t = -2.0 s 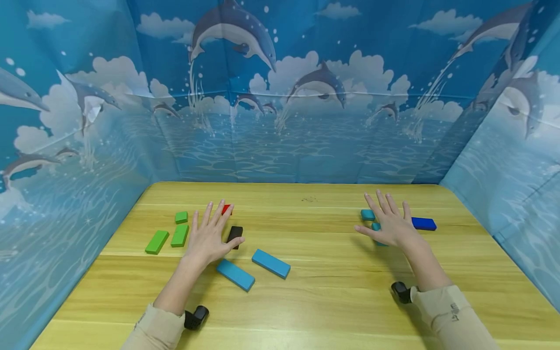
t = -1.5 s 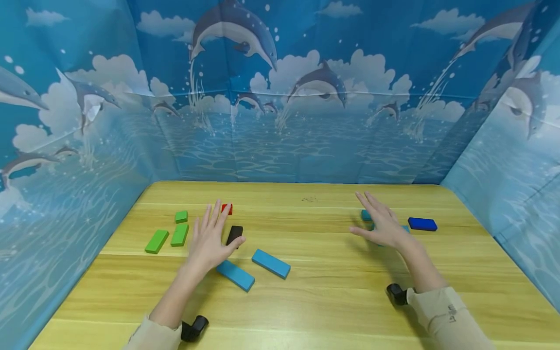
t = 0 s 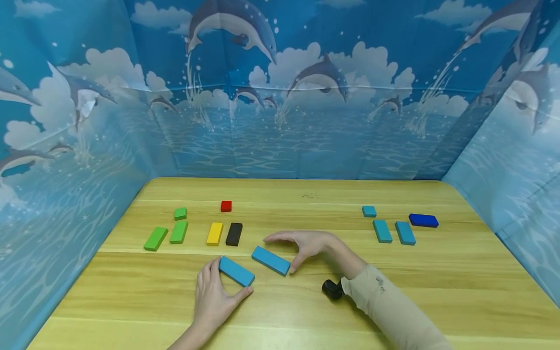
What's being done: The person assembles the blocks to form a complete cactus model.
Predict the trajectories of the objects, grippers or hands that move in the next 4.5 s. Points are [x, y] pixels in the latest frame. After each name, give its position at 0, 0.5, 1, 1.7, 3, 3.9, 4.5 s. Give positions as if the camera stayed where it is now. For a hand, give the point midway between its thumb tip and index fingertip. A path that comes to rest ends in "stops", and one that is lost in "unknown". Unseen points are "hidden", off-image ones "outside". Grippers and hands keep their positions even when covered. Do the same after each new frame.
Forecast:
long light blue block: [236, 271] [236, 271] [236, 271] [236, 271] hidden [243, 263] [294, 246]
long light blue block: [271, 261] [270, 261] [267, 262] [267, 265] [317, 296] stops
right hand: [284, 255] [279, 260] [277, 261] [277, 262] [324, 294] [324, 296] [325, 298]

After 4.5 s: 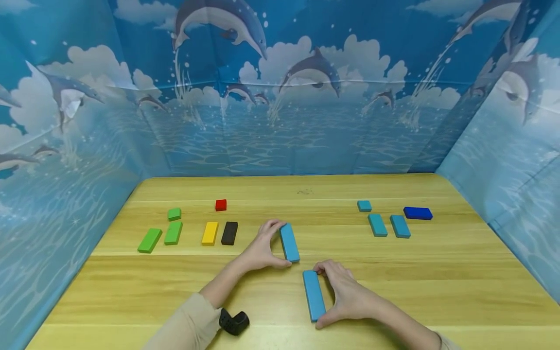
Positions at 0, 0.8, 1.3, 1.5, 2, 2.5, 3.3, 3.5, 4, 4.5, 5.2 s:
long light blue block: [290, 243] [306, 248] [307, 248] [307, 248] [307, 248] [307, 251] stops
left hand: [297, 242] [315, 246] [316, 250] [317, 257] [317, 263] [318, 265] [318, 268] [318, 270] unknown

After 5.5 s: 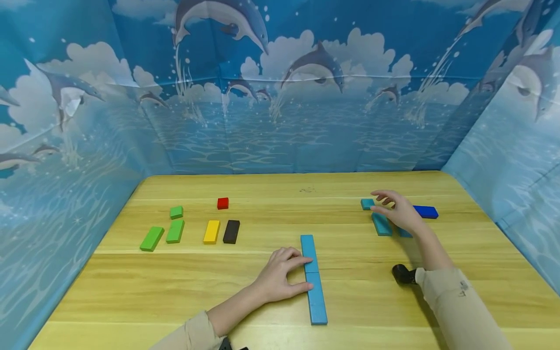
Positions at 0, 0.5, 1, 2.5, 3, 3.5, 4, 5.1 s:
small light blue square block: [367, 203] [367, 203] [368, 204] [306, 226] stops
right hand: [380, 200] [380, 201] [379, 203] [317, 226] [318, 223] [317, 226] [317, 227] [417, 194]

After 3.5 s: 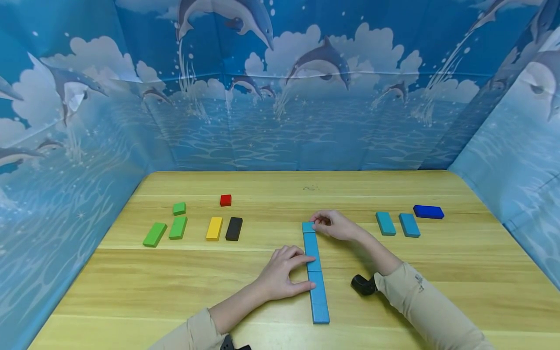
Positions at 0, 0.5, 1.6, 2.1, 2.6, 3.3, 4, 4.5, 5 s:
dark blue block: [429, 211] [429, 211] [429, 211] [429, 211] [429, 212] [390, 203] [335, 242] [331, 246] [331, 247]
right hand: [320, 225] [320, 226] [424, 194] [443, 209] [443, 212] [405, 204] [350, 241] [345, 245] [345, 248]

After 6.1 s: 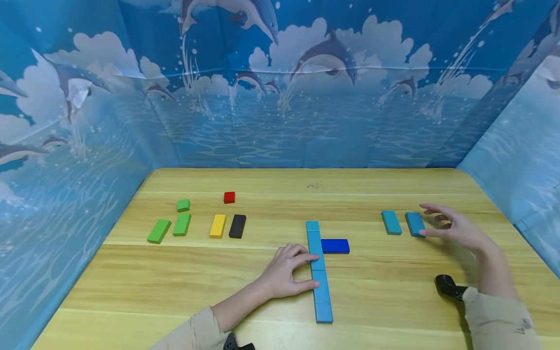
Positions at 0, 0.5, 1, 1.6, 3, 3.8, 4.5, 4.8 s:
medium light blue block: [416, 225] [416, 225] [417, 220] [372, 210] [343, 224] stops
right hand: [429, 216] [430, 224] [430, 219] [384, 210] [355, 219] [354, 223] [354, 224] [361, 214]

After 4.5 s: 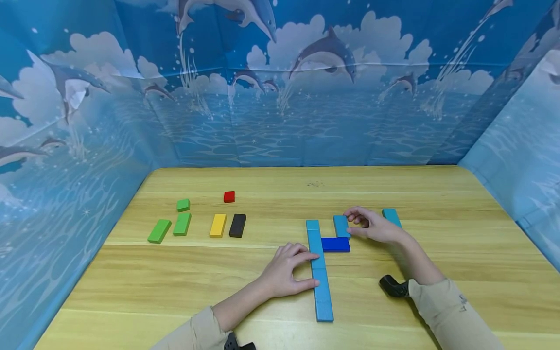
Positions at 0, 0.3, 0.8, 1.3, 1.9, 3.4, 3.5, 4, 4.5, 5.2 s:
medium light blue block: [392, 219] [392, 219] [392, 219] [392, 219] [360, 200] [336, 204] stops
right hand: [354, 222] [361, 212] [398, 212] [403, 218] [371, 199] [347, 199] [347, 200] [347, 201] [348, 201] [350, 212]

